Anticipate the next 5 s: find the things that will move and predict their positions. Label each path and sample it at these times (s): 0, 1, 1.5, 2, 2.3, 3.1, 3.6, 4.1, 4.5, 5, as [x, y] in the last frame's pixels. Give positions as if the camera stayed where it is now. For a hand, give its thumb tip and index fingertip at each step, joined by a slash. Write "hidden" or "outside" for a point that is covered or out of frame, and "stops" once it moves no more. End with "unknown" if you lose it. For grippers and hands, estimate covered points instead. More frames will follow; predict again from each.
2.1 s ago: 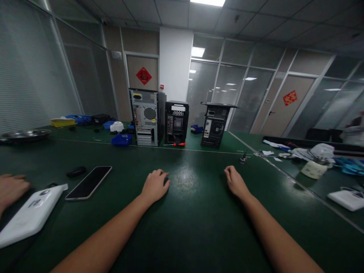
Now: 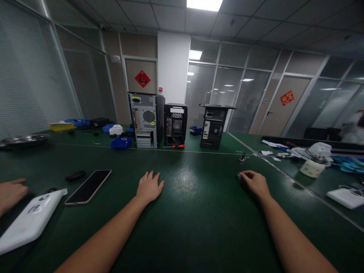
left hand: [164, 181]/[159, 173] [163, 181]/[159, 173] [164, 181]/[159, 173] [173, 183]/[172, 182] [189, 194]/[191, 193] [191, 195]/[192, 200] [166, 181]/[159, 172] stops
right hand: [241, 174]/[242, 175] [238, 174]/[239, 174] [239, 173]/[237, 172] [220, 180]/[215, 171] [190, 199]/[183, 185] [190, 195]/[189, 195] [233, 170]/[231, 173] [245, 169]/[245, 167] [247, 173]/[248, 175] [243, 173]/[245, 174]

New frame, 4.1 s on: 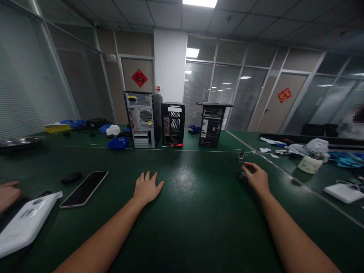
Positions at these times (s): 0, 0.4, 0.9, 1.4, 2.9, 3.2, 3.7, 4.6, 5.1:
right hand: [243, 167]/[244, 165] [245, 171]/[246, 173] [241, 171]/[243, 172] [241, 171]/[243, 172] [238, 171]/[240, 172] [237, 171]/[240, 172] [233, 175]/[234, 175] [236, 173]/[236, 174] [238, 171]/[238, 170]

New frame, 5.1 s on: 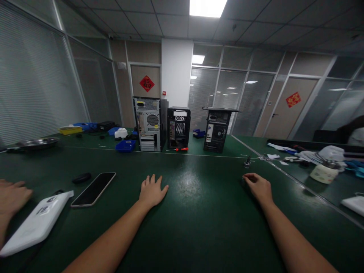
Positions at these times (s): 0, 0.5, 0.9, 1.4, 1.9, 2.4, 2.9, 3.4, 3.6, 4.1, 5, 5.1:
small dark metal part: [244, 179] [244, 180] [244, 180] [243, 178] [243, 179] [242, 180] [242, 182] [234, 179] [203, 193] [196, 191] hidden hidden
right hand: [245, 178]/[245, 177] [246, 176]/[247, 174] [245, 175]/[244, 174] [242, 176]/[242, 176] [240, 177]/[242, 178] [242, 177]/[242, 177] [243, 177]/[242, 178] [233, 182]/[230, 174] [203, 196]/[196, 185] [198, 197]/[191, 184] [205, 186]/[206, 188] [213, 182]/[214, 185]

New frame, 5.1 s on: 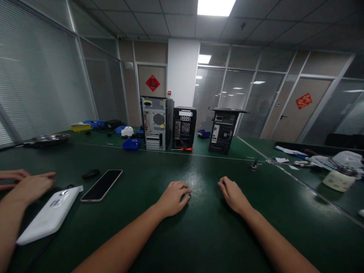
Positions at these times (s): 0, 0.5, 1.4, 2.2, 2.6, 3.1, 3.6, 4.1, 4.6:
left hand: [190, 197]/[193, 193] [183, 190]/[185, 188] [183, 191]/[185, 190] [183, 191]/[185, 189] [183, 191]/[185, 189] [183, 191]/[185, 189] [183, 191]/[185, 189] [194, 196]/[193, 198] [196, 197]/[195, 201]
right hand: [219, 184]/[220, 187] [243, 178]/[242, 181] [251, 180]/[248, 176] [249, 181]/[251, 185] [249, 182]/[245, 181] [248, 182]/[248, 183] [246, 183]/[245, 176] [210, 199]/[199, 185] [201, 204]/[194, 184]

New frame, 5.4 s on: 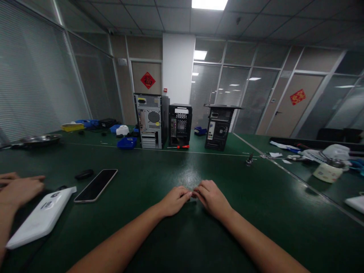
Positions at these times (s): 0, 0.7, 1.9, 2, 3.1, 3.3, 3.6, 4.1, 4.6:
small dark metal part: [193, 197] hidden [247, 180] [247, 180] [249, 177] [247, 176] [249, 175] [247, 177] [243, 177]
left hand: [193, 194]/[195, 202] [175, 183]/[177, 183] stops
right hand: [195, 194]/[194, 192] [244, 174]/[243, 176] [248, 176]/[248, 175] [248, 176]/[247, 175] [248, 181]/[247, 176] [243, 178]/[245, 172] [245, 177]/[247, 171] [246, 175]/[245, 172] [245, 174]/[244, 170]

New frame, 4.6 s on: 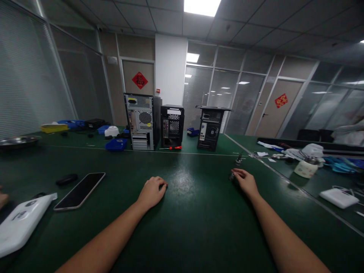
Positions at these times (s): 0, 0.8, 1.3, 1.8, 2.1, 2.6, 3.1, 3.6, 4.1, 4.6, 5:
small dark metal part: [232, 176] [230, 175] [230, 175] [229, 175] [205, 182] [182, 202] [182, 200] [182, 197] [183, 198] hidden hidden
left hand: [167, 184]/[169, 187] [167, 185]/[169, 186] [167, 185]/[169, 186] [167, 185]/[169, 186] [172, 186]/[171, 192] [181, 199]/[179, 204] [181, 199]/[178, 205] [180, 198]/[179, 203] [180, 197]/[180, 204] [181, 196]/[178, 203] [180, 197]/[173, 204]
right hand: [234, 173]/[233, 170] [232, 172]/[230, 172] [230, 174]/[230, 174] [228, 177]/[228, 172] [206, 184]/[202, 178] [183, 205]/[182, 203] [182, 205]/[181, 202] [182, 203]/[177, 191] [183, 202]/[177, 188] [182, 203]/[173, 194] [188, 193]/[185, 192]

